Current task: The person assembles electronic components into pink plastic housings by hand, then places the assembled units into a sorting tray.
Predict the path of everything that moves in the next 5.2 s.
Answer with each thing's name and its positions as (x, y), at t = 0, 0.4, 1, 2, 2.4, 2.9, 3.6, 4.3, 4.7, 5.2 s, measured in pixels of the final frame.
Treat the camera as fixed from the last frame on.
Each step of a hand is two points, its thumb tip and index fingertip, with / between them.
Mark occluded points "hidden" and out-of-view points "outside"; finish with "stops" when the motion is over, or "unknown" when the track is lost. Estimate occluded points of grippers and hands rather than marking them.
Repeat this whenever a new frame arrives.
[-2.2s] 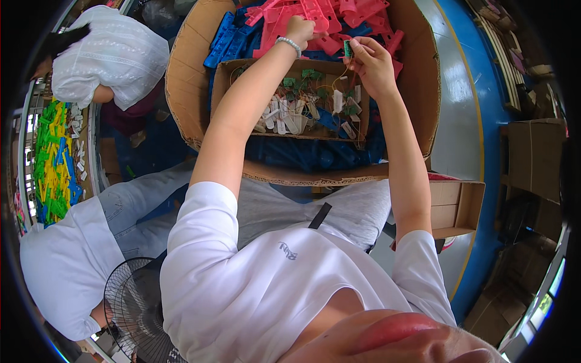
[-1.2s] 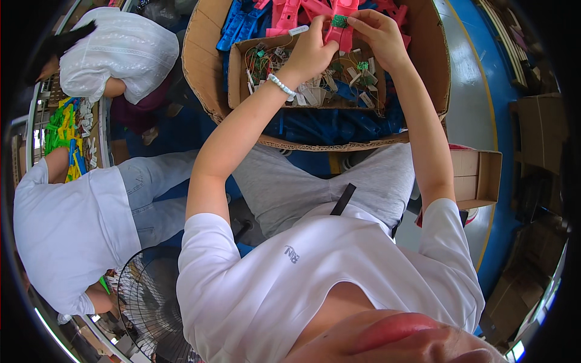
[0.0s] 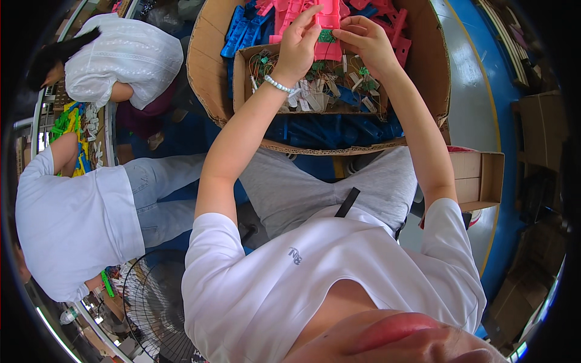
pink plastic housing: (328, 25) (333, 23) (307, 13) (353, 79) (360, 125) (391, 153) (412, 145) (441, 189) stops
green circuit board with wires: (327, 36) (333, 34) (308, 26) (349, 140) (347, 193) (374, 218) (408, 183) (445, 196) stops
left hand: (322, 23)/(323, 6) (322, 26)/(328, 10) (297, 6)/outside (337, 61)/(353, 40) (343, 101)/(374, 88) (375, 156)/(398, 135) (401, 156)/(395, 122) (319, 60)/(322, 50) (358, 57)/(358, 44) (353, 39)/(355, 38)
right hand: (338, 30)/(337, 25) (341, 28)/(340, 21) (328, 42)/(325, 44) (395, 27)/(397, 18) (389, 60)/(374, 29) (384, 91)/(376, 72) (414, 142)/(416, 126) (445, 177)/(446, 173) (459, 171)/(462, 165) (479, 128)/(480, 120)

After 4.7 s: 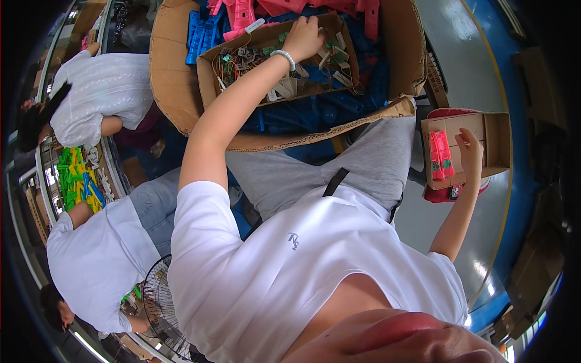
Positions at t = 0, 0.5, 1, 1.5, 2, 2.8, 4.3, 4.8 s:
pink plastic housing: hidden hidden hidden hidden outside (241, 17) (233, 52) (232, 53)
green circuit board with wires: hidden (297, 37) (306, 45) (370, 45) (411, 67) (243, 36) (238, 67) (240, 68)
left hand: (321, 31)/(319, 17) (301, 17)/(305, 15) (236, 5)/(248, 0) (258, 16)/(259, 14) (263, 7)/(248, 3) (212, 20)/outside (214, 68)/(205, 48) (214, 69)/(206, 49)
right hand: (458, 136)/(460, 129) (466, 90)/(467, 81) (323, 47)/(312, 29) (378, 40)/(369, 26) (424, 75)/(421, 59) (252, 28)/(257, 20) (245, 55)/(257, 40) (247, 53)/(254, 34)

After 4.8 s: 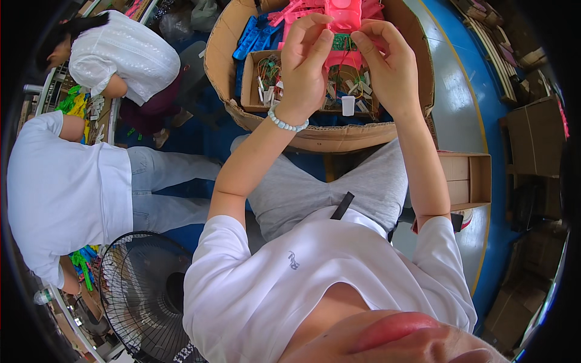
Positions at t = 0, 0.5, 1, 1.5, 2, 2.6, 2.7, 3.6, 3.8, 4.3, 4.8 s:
pink plastic housing: (343, 30) (338, 34) (343, 40) (344, 46) (344, 47) (357, 42) (358, 41) (353, 44) (349, 43) (326, 37) (357, 79)
green circuit board with wires: (342, 43) (339, 47) (341, 53) (342, 58) (343, 61) (355, 58) (356, 57) (352, 51) (348, 49) (327, 40) (353, 104)
left hand: (328, 33)/(327, 18) (325, 41)/(324, 26) (324, 45)/(326, 28) (330, 52)/(338, 42) (330, 54)/(340, 45) (346, 47)/(352, 37) (345, 44)/(353, 36) (347, 42)/(346, 29) (341, 16)/(356, 7) (316, 16)/(323, 4) (350, 69)/(365, 58)
right hand: (354, 35)/(360, 27) (352, 38)/(354, 35) (352, 45)/(354, 40) (355, 50)/(357, 46) (354, 55)/(357, 49) (369, 50)/(373, 41) (370, 51)/(372, 40) (367, 44)/(373, 33) (368, 42)/(366, 33) (362, 77)/(360, 63) (382, 31)/(390, 26)

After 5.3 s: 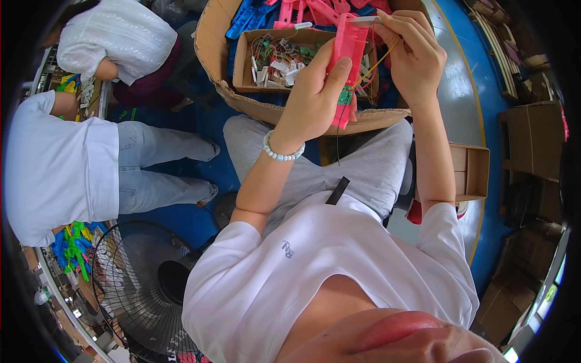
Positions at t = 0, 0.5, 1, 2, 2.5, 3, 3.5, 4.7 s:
pink plastic housing: (348, 68) (363, 74) (363, 75) (354, 66) (361, 55) (327, 50) (325, 55) (443, 175)
green circuit board with wires: (344, 95) (353, 102) (354, 102) (351, 92) (350, 87) (328, 62) (327, 64) (444, 185)
left hand: (349, 61)/(356, 46) (341, 52)/(373, 61) (349, 60)/(355, 72) (357, 67)/(365, 46) (350, 56)/(360, 42) (309, 37)/(327, 31) (305, 37)/(325, 34) (489, 221)/(459, 287)
right hand: (376, 26)/(378, 14) (373, 31)/(373, 15) (370, 58)/(363, 41) (361, 67)/(363, 46) (352, 59)/(358, 43) (355, 30)/(353, 19) (350, 87)/(344, 82) (453, 170)/(458, 170)

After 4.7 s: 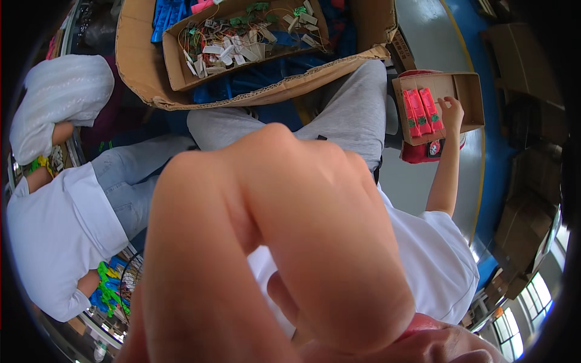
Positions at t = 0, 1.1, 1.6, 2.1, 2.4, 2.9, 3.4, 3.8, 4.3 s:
pink plastic housing: hidden outside (156, 114) (157, 146) (152, 145) (156, 143) (154, 91) (142, 56) (166, 34)
green circuit board with wires: hidden hidden hidden hidden hidden (209, 15) outside outside outside
left hand: outside (123, 113)/(128, 95) (158, 107)/(159, 81) (154, 144)/(160, 121) (150, 142)/(157, 119) (153, 139)/(160, 118) (185, 86)/(166, 73) (179, 43)/(154, 37) (204, 12)/(184, 8)
right hand: (441, 98)/(446, 98) outside (236, 63)/(230, 58) (206, 29)/(203, 23) (214, 28)/(203, 25) (206, 11)/(205, 8) outside outside outside

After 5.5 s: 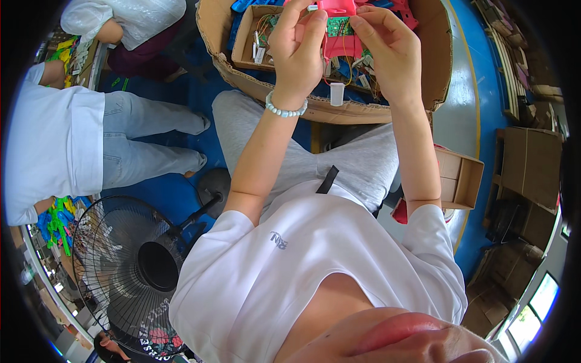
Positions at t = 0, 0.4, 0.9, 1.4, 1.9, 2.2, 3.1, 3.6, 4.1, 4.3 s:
pink plastic housing: (339, 20) (340, 16) (355, 15) outside (353, 40) (356, 51) (358, 58) (368, 57) (369, 54) (377, 43)
green circuit board with wires: (339, 27) (339, 24) (353, 6) outside (348, 65) (348, 77) (349, 86) (349, 81) (353, 83) hidden
left hand: (318, 12)/outside (323, 12)/outside outside outside (339, 29)/(361, 19) (346, 40)/(365, 28) (340, 45)/(358, 48) (351, 65)/(340, 39) (357, 62)/(362, 35) (361, 56)/(364, 22)
right hand: (357, 22)/(358, 17) (360, 16)/(358, 11) (394, 18)/(394, 9) (351, 66)/(347, 53) (394, 0)/outside (381, 7)/outside (366, 37)/(360, 25) (367, 50)/(364, 35) (372, 49)/(370, 34) (376, 50)/(385, 33)

